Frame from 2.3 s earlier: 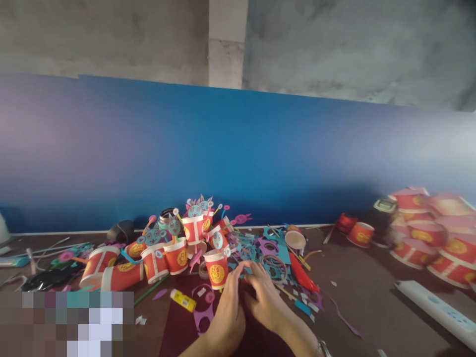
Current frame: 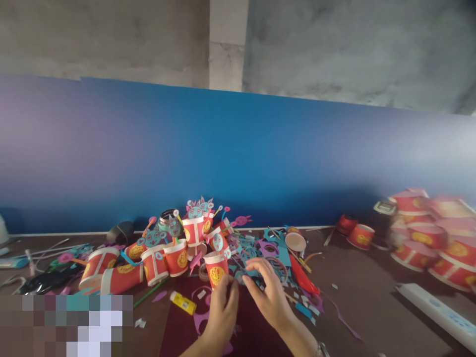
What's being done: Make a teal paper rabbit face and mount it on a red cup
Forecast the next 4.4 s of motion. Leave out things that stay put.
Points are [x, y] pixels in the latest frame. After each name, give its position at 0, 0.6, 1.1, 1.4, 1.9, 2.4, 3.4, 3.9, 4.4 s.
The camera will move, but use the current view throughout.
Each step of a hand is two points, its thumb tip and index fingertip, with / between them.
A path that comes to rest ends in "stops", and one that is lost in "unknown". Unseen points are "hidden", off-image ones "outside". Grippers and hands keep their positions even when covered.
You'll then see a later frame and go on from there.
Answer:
red paper cup with gold emblem: [216, 271] [216, 271] [216, 271] [216, 271] [216, 271] [216, 271] [216, 271] [216, 271] [227, 270]
round teal paper rabbit face: [239, 278] [240, 276] [240, 279] [239, 279] [241, 279] [239, 278] [241, 280] [241, 278] [241, 255]
left hand: [238, 280]/[236, 293] [239, 280]/[238, 293] [237, 282]/[237, 294] [237, 283]/[239, 295] [238, 285]/[242, 293] [236, 281]/[236, 291] [240, 278]/[238, 289] [236, 276]/[236, 285] [220, 271]/[214, 267]
right hand: [248, 276]/[247, 273] [246, 283]/[242, 280] [247, 279]/[244, 282] [244, 281]/[241, 288] [247, 280]/[244, 289] [259, 279]/[250, 277] [247, 277]/[249, 290] [247, 273]/[249, 279] [236, 279]/[244, 260]

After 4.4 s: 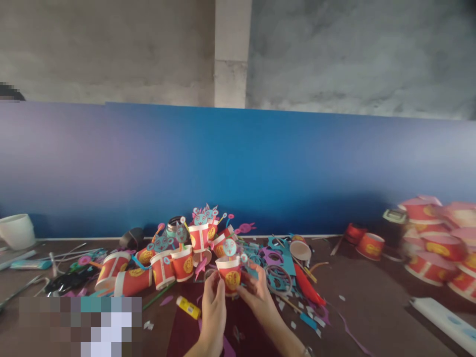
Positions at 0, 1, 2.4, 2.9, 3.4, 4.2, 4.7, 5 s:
red paper cup with gold emblem: [230, 275] [226, 281] hidden [225, 275] [234, 271] [236, 278] [233, 287] [236, 278]
round teal paper rabbit face: [244, 261] [236, 255] [234, 257] [235, 253] [236, 245] [231, 248] [230, 255] [236, 247]
left hand: [223, 277]/[219, 273] [245, 280]/[232, 260] unknown
right hand: [239, 285]/[248, 266] [229, 274]/[229, 279] [226, 269]/[223, 273] [231, 272]/[232, 250] [227, 286]/[229, 269] [232, 294]/[231, 270] [228, 301]/[228, 279] [231, 289]/[232, 267]

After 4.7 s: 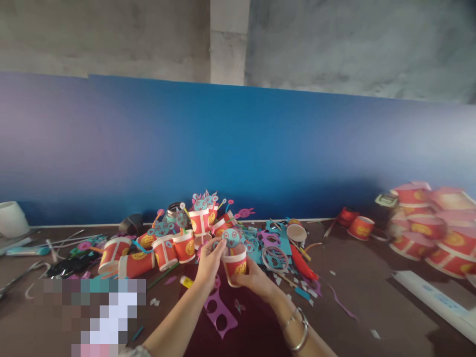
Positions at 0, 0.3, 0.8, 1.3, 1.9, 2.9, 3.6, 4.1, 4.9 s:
red paper cup with gold emblem: [235, 267] [239, 259] [235, 258] [232, 261] [235, 268] [235, 267] [238, 275] [239, 280] [235, 261]
round teal paper rabbit face: [231, 238] [237, 231] [233, 228] [238, 232] [239, 236] [238, 236] [246, 243] [247, 250] [230, 231]
left hand: [227, 239]/[226, 241] [234, 244]/[230, 231] [238, 249]/[232, 235] [236, 250]/[235, 243] [240, 263]/[236, 238] [239, 262]/[236, 238] [248, 273]/[248, 253] [248, 277]/[253, 254] [229, 247]/[228, 233]
right hand: [230, 279]/[229, 260] [233, 268]/[233, 249] [249, 246]/[248, 250] [252, 244]/[250, 250] [251, 246]/[249, 251] [252, 245]/[249, 249] [252, 245]/[250, 245] [249, 252]/[248, 255] [236, 267]/[233, 249]

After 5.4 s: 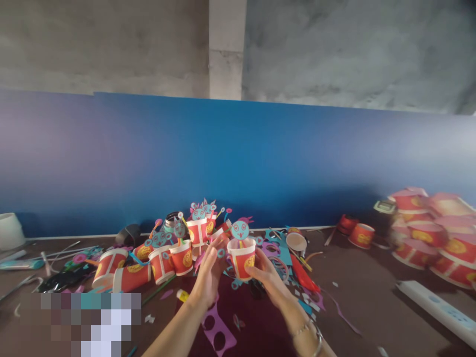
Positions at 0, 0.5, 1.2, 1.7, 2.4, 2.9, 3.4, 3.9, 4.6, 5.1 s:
red paper cup with gold emblem: [242, 260] [229, 273] [227, 274] [232, 267] stops
round teal paper rabbit face: [239, 230] [219, 247] [222, 244] [229, 239] [225, 243] stops
white tape roll: hidden hidden [275, 269] [275, 269] [275, 269] [273, 269] [271, 268] [270, 265] [266, 250] [259, 247]
left hand: [216, 248]/[222, 236] [223, 249]/[221, 252] [222, 246]/[222, 251] [217, 240]/[215, 235] [214, 239]/[215, 236] [232, 329]/[245, 327] [228, 330]/[240, 323] [228, 333]/[234, 334] [237, 304]/[246, 300] [237, 304]/[241, 305]
right hand: [245, 267]/[243, 248] [233, 282]/[233, 262] [233, 282]/[232, 262] [235, 274]/[235, 258] [233, 274]/[237, 260] [258, 270]/[256, 273] [274, 273]/[267, 269] [272, 275]/[270, 275] [267, 253]/[267, 256] [257, 261]/[256, 259]

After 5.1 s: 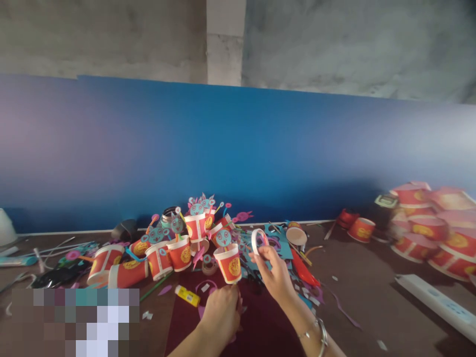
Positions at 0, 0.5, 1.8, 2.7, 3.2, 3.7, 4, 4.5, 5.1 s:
white tape roll: [260, 244] [249, 253] [271, 251] hidden hidden hidden hidden [275, 263] [275, 263]
small teal and pink paper rabbit ear: [238, 315] [238, 315] [238, 315] [238, 315] [243, 310] [244, 309] [244, 274] [239, 268] [240, 270]
left hand: [237, 300]/[240, 300] [235, 290]/[245, 260] [230, 251]/[234, 258] [246, 275]/[249, 264] [236, 311]/[241, 306] [234, 317]/[241, 310] [243, 285]/[245, 282] [241, 265]/[241, 270] [243, 267]/[244, 269]
right hand: [257, 257]/[257, 255] [248, 268]/[246, 270] [268, 256]/[265, 259] [253, 264]/[251, 267] [257, 258]/[257, 262] [252, 262]/[252, 266] [250, 261]/[251, 267] [239, 269]/[245, 279] [239, 269]/[240, 271]

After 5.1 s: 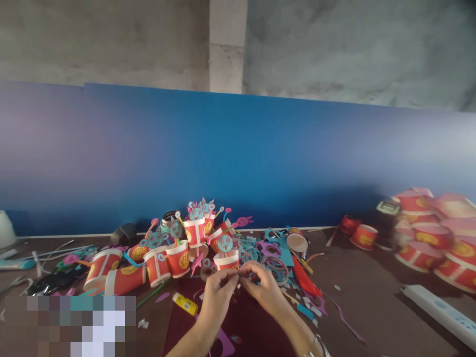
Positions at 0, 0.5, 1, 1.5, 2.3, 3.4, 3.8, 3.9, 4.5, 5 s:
small teal and pink paper rabbit ear: [239, 278] [241, 275] [234, 273] [238, 277] [238, 276] [234, 269] [240, 279] [242, 277] [229, 226] [227, 226]
left hand: [242, 274]/[243, 276] [241, 275]/[240, 283] [234, 273]/[235, 282] [235, 277]/[238, 283] [236, 276]/[238, 285] [235, 270]/[233, 279] [241, 282]/[239, 291] [236, 279]/[236, 287] [229, 276]/[216, 274] [231, 281]/[222, 276]
right hand: [239, 276]/[239, 278] [242, 276]/[243, 285] [246, 271]/[245, 278] [238, 277]/[237, 288] [240, 276]/[236, 286] [242, 282]/[244, 294] [242, 275]/[243, 281] [243, 274]/[245, 280] [234, 227]/[232, 229] [231, 230]/[229, 232]

